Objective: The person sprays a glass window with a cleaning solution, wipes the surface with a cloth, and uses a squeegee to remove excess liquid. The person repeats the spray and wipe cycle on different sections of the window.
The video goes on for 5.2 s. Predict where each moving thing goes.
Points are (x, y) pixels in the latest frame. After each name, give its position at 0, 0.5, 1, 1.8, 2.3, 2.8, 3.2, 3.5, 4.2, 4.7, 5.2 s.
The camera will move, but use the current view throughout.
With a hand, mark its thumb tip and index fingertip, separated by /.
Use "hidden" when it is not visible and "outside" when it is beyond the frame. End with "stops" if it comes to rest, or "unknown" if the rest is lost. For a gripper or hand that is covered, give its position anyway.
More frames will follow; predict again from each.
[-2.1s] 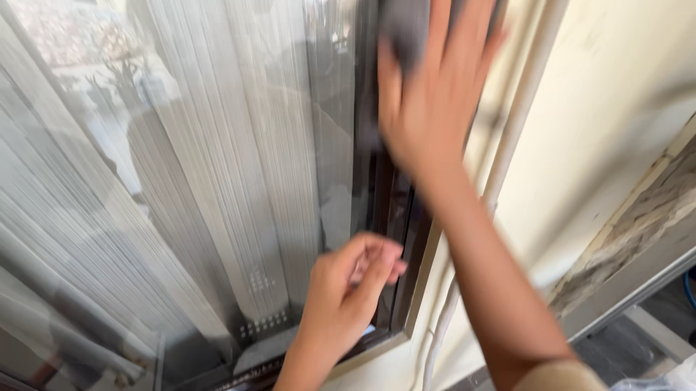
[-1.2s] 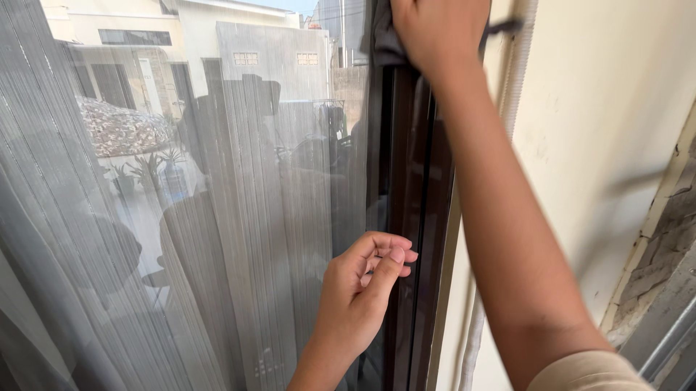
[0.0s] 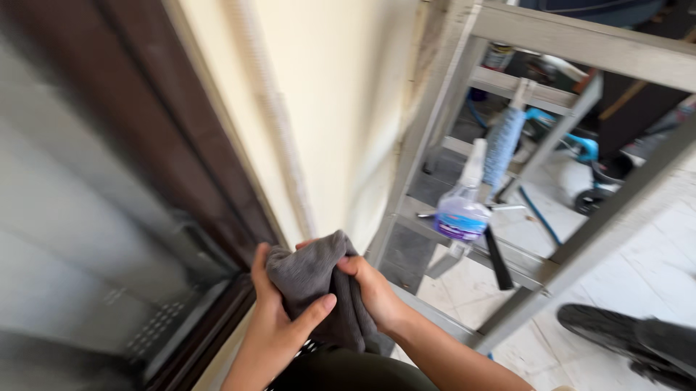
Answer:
dark gray cloth: (324, 285) (362, 291) (289, 310) outside outside outside outside outside outside outside outside
clear spray bottle with purple label: (464, 206) (464, 206) (472, 204) outside (113, 327) (267, 220) (106, 242) outside outside outside (183, 240)
left hand: (321, 288)/(282, 250) (363, 282)/(357, 273) (283, 302)/(277, 285) outside outside outside/(123, 374) outside outside outside unknown
right hand: (339, 259)/(306, 249) (461, 189)/(523, 160) (475, 172)/(501, 153) (87, 335)/(90, 325) (116, 312)/(116, 297) (267, 233)/(273, 230) (156, 201)/(139, 220) outside/(32, 244) outside/(24, 149) unknown

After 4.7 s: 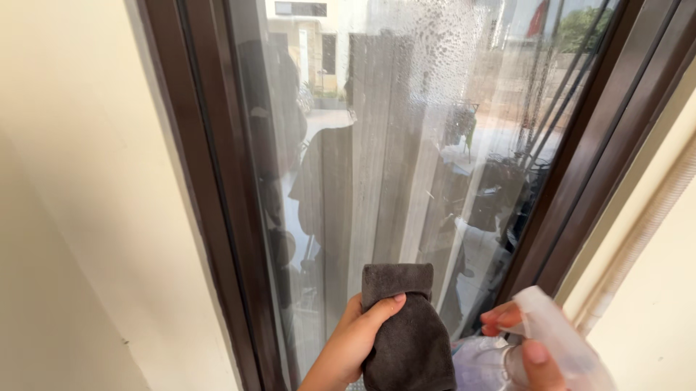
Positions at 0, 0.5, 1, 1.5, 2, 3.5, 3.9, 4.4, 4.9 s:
dark gray cloth: (405, 328) (414, 346) outside outside outside outside outside outside outside
clear spray bottle with purple label: (513, 356) (561, 384) outside outside outside outside outside outside outside
left hand: (396, 292)/(401, 292) (407, 311)/(412, 314) (427, 354)/(425, 356) (387, 380)/(393, 386) outside outside outside outside outside
right hand: (543, 328)/(512, 317) (604, 353)/(579, 354) outside outside outside outside outside outside outside

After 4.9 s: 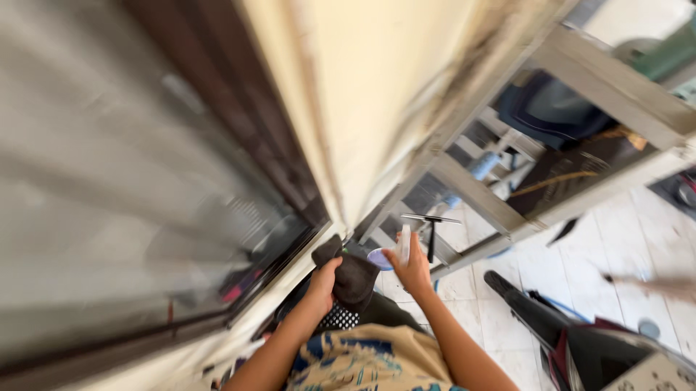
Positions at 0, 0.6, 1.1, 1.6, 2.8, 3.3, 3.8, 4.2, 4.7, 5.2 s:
dark gray cloth: (350, 275) (467, 269) (482, 259) (488, 261) (429, 278) (424, 284) (373, 266) (227, 245) outside outside
clear spray bottle with purple label: (394, 253) (552, 220) (565, 214) (555, 212) (540, 207) (540, 207) (540, 207) hidden hidden hidden
black-handled squeegee: (433, 224) (433, 224) (433, 224) (433, 224) (433, 224) (449, 266) (411, 230) (277, 76) hidden hidden
left hand: (338, 260)/(344, 264) (463, 256)/(458, 256) (481, 247)/(474, 246) (486, 247)/(479, 248) (424, 266)/(419, 268) (417, 272)/(411, 274) (357, 255)/(356, 262) (192, 249)/(202, 228) outside outside
right hand: (385, 251)/(401, 238) (540, 219)/(556, 220) (544, 208)/(565, 206) (531, 210)/(552, 209) (445, 270)/(453, 261) (449, 281)/(460, 270) (413, 269)/(426, 258) (283, 203)/(290, 170) unknown

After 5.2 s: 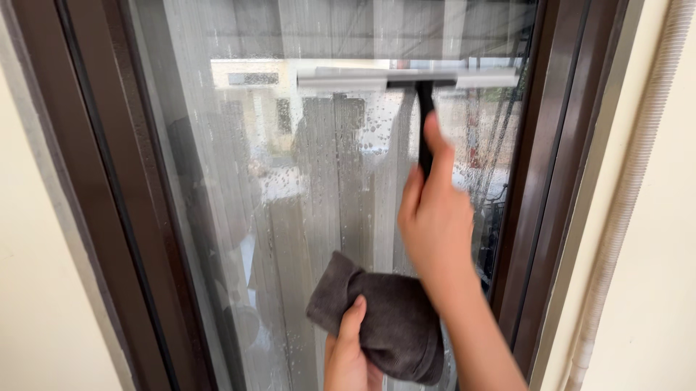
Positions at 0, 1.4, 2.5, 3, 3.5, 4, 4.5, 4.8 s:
dark gray cloth: (383, 319) (327, 334) outside (281, 372) outside outside outside outside
black-handled squeegee: (424, 96) (340, 53) (333, 229) (287, 52) (324, 243) (305, 323) (390, 202) (398, 212)
left hand: (353, 296)/(366, 290) (295, 315)/(308, 308) (259, 372)/(271, 361) (247, 350)/(261, 343) outside outside outside (315, 383)/(326, 368)
right hand: (420, 170)/(440, 124) (331, 107)/(342, 57) (326, 304)/(342, 260) (271, 116)/(284, 66) (309, 321)/(326, 278) outside/(312, 358) (377, 283)/(386, 253) (388, 285)/(406, 252)

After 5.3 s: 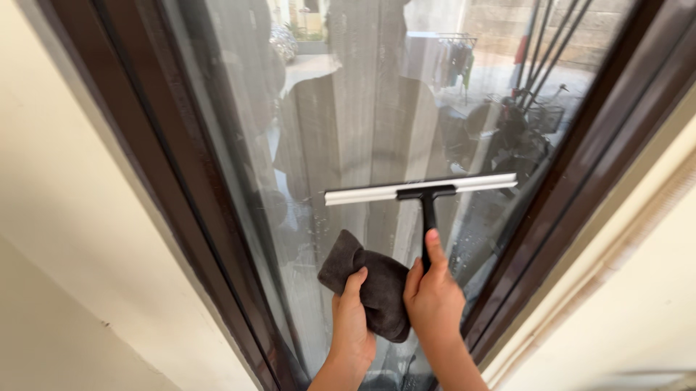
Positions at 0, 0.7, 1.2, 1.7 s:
dark gray cloth: (370, 286) (387, 302) (383, 302) (372, 318)
black-handled squeegee: (427, 204) (464, 164) (467, 174) (430, 266)
left hand: (360, 269)/(369, 264) (376, 282)/(383, 281) (374, 282)/(375, 281) (365, 297)/(364, 299)
right hand: (416, 263)/(437, 237) (453, 231)/(476, 201) (452, 233)/(480, 209) (424, 310)/(440, 292)

